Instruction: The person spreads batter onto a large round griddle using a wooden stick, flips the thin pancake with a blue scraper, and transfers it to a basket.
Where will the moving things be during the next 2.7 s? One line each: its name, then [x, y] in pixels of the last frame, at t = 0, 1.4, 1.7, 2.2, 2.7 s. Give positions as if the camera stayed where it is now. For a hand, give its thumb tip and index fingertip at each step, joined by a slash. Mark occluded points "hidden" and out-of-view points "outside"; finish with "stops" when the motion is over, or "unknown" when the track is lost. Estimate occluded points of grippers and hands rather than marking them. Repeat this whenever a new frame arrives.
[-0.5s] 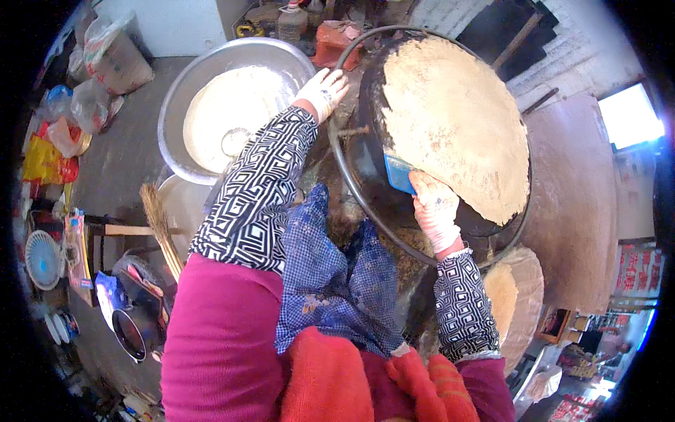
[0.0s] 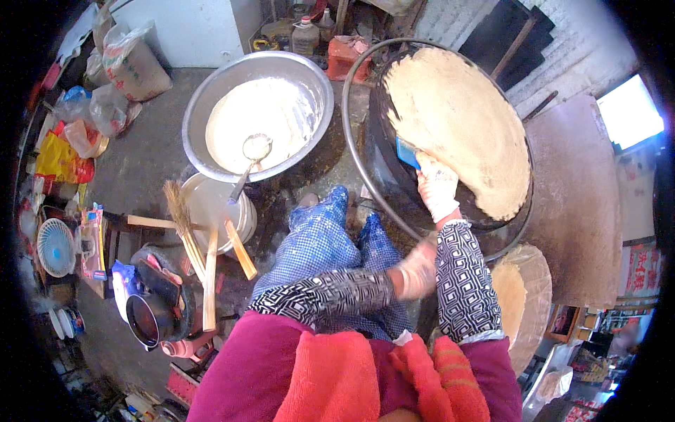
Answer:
blue scraper: [408, 154] [386, 154] [387, 148] [409, 154] [408, 152]
large thin pancake: [460, 127] [469, 154] stops
round black griddle with metal ring: [447, 141] [451, 176] stops
left hand: [430, 274]/[428, 273] [325, 270]/[321, 250] [324, 272]/[320, 252] [312, 184]/[320, 157] [407, 306]/[408, 301]
right hand: [426, 174]/[426, 160] [403, 169]/[403, 165] [400, 165]/[400, 159] [421, 167]/[420, 167] [420, 168]/[423, 166]

